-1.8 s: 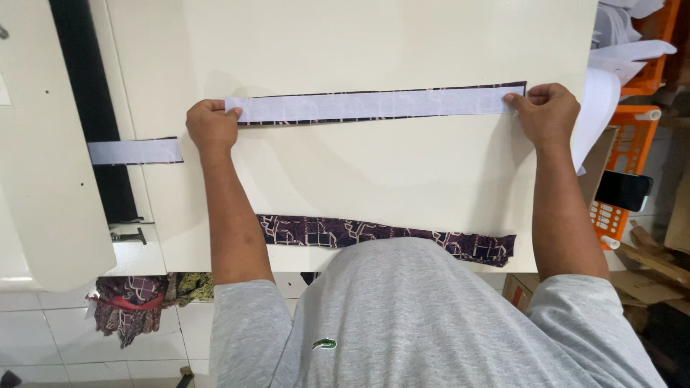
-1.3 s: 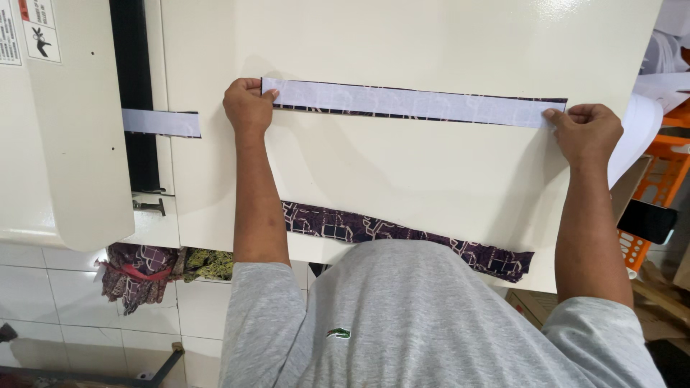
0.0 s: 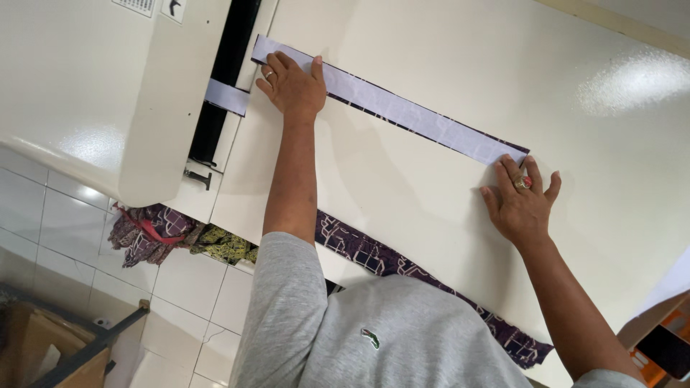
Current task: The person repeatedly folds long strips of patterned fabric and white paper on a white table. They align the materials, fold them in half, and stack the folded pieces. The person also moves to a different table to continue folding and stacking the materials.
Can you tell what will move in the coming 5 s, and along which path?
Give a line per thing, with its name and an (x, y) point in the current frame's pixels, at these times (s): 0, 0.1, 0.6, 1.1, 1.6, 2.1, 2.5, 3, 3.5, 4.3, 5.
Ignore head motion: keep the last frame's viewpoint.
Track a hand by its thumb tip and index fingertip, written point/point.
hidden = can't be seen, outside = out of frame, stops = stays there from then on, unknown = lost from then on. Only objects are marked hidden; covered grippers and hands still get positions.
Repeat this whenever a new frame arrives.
patterned strip with white backing: (390, 106) (379, 101) (352, 87) (345, 88) (339, 108) stops
purple patterned fabric strip: hidden hidden hidden hidden hidden (456, 292) (444, 265) (445, 212) (447, 214) (450, 230) (450, 230)
white interfacing strip: hidden hidden hidden hidden hidden hidden hidden hidden (654, 291) outside (435, 250)
left hand: (318, 62)/(276, 57) (314, 56)/(270, 45) (286, 41)/(245, 39) (302, 49)/(253, 35) (429, 243)/(417, 216) (448, 312)/(440, 285) (358, 237)/(356, 225) (330, 151)/(326, 148) (348, 170)/(339, 153) (387, 203)/(375, 180) (322, 214)/(316, 204)
right hand: (485, 188)/(500, 167) (480, 188)/(493, 165) (452, 177)/(461, 154) (446, 182)/(458, 162) (454, 297)/(460, 291) (471, 304)/(471, 301) (543, 308)/(540, 303) (559, 263)/(577, 258) (646, 288)/(657, 296) outside (540, 306)/(544, 299)

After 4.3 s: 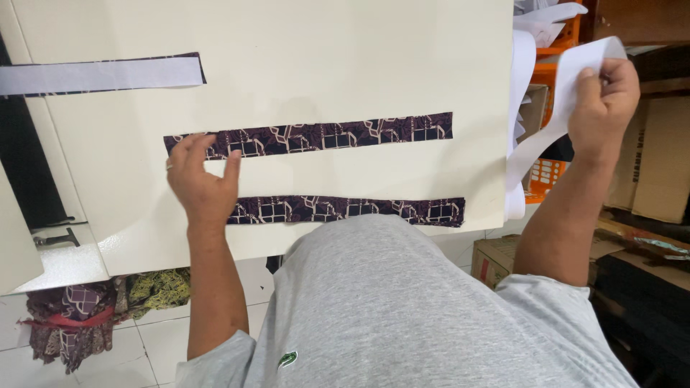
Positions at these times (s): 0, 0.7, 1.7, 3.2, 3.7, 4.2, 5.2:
purple patterned fabric strip: (309, 137) (309, 137) (309, 137) (295, 143) (204, 131) (149, 121) (122, 125)
white interfacing strip: (566, 92) (318, 171) (304, 141) (290, 133) (194, 120) (137, 109) (121, 111)
left hand: (241, 151)/(214, 136) (201, 199)/(191, 194) (176, 149)/(166, 148) (229, 140)/(175, 137) (145, 109)/(95, 123) (91, 97)/(46, 114) (263, 164)/(242, 151)
right hand: (587, 73)/(582, 71) (436, 166)/(438, 159) (444, 126)/(449, 121) (411, 157)/(422, 132) (350, 139)/(352, 110) (308, 129)/(308, 101) (363, 193)/(370, 184)

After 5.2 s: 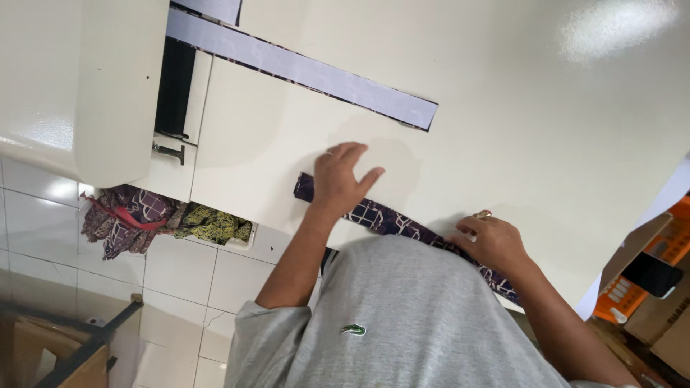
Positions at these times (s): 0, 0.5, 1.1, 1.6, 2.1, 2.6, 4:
purple patterned fabric strip: hidden (442, 243) (433, 195) (420, 166) (432, 173) (449, 190) (449, 190)
white interfacing strip: hidden hidden hidden (673, 236) outside outside (474, 214)
left hand: (381, 170)/(364, 148) (454, 252)/(452, 212) (328, 163)/(321, 156) (316, 132)/(304, 114) (347, 151)/(335, 132) (430, 258)/(411, 244) (309, 138)/(294, 137)
right hand: (451, 236)/(460, 230) (458, 250)/(455, 242) (543, 237)/(547, 232) (640, 218)/(652, 224) (674, 232)/(669, 229) (539, 289)/(534, 270) (566, 209)/(576, 205)

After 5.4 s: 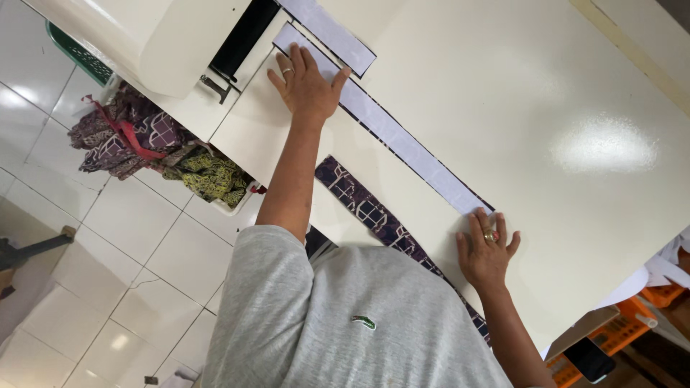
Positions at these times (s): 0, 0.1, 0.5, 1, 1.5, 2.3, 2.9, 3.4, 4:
purple patterned fabric strip: (377, 135) (367, 125) (347, 104) (351, 103) (326, 69) stops
white interfacing strip: (384, 125) (374, 115) (354, 94) (355, 92) (321, 52) stops
purple patterned fabric strip: hidden hidden hidden hidden (444, 270) (493, 196) (513, 170) stops
white interfacing strip: hidden hidden hidden hidden hidden hidden (608, 288) (615, 301) (672, 338)
left hand: (347, 70)/(301, 47) (336, 56)/(290, 35) (310, 29)/(265, 12) (347, 77)/(311, 47) (437, 268)/(444, 238) (385, 94)/(382, 85) (401, 118)/(398, 88) (399, 139)/(396, 109) (431, 165)/(427, 128)
right hand: (461, 235)/(472, 215) (452, 230)/(462, 210) (433, 209)/(444, 190) (434, 224)/(442, 221) (433, 268)/(431, 263) (552, 268)/(556, 268) (602, 285)/(607, 294) (623, 310)/(629, 302) outside

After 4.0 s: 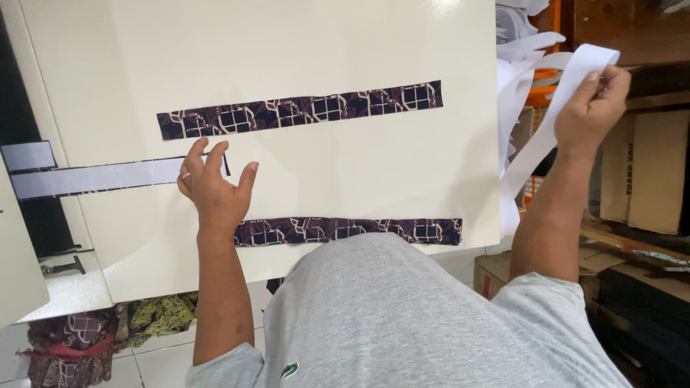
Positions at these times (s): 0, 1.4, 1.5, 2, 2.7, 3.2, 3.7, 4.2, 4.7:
purple patterned fabric strip: (301, 110) (301, 110) (301, 110) (301, 110) (301, 110) (301, 110) (311, 116) (252, 117) (183, 120)
white interfacing strip: (563, 99) (312, 108) (314, 108) (317, 110) (313, 109) (317, 108) (319, 106) (260, 107) (191, 107)
left hand: (258, 166)/(227, 145) (173, 123)/(155, 123) (174, 121)/(158, 126) (186, 130)/(164, 127) (181, 129)/(166, 132) (184, 127)/(169, 126) (194, 126)/(189, 117) (193, 107)/(134, 120) (121, 98)/(68, 120)
right hand: (590, 74)/(587, 70) (438, 91)/(442, 99) (440, 91)/(443, 99) (443, 95)/(447, 98) (436, 96)/(458, 92) (439, 96)/(462, 93) (445, 107)/(433, 105) (380, 126)/(385, 108) (324, 132)/(322, 108)

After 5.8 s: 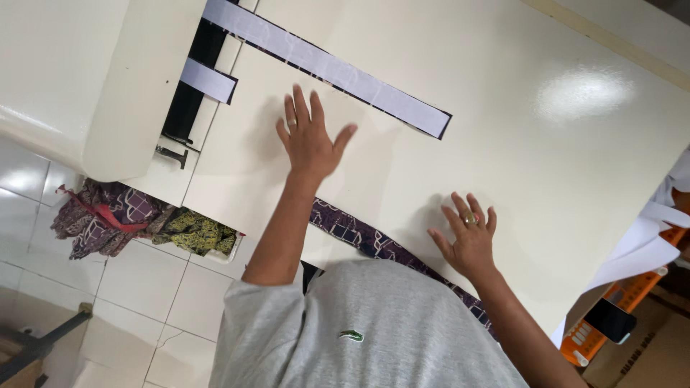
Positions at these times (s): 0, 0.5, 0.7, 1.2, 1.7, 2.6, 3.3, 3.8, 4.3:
left hand: (354, 127)/(311, 92) (354, 220)/(320, 186) (341, 227)/(305, 193) (165, 343)/(133, 334) (54, 365)/(66, 367) outside outside outside outside
right hand: (432, 232)/(444, 210) (450, 272)/(469, 250) (461, 271)/(483, 252) (206, 309)/(208, 294) outside outside outside outside outside

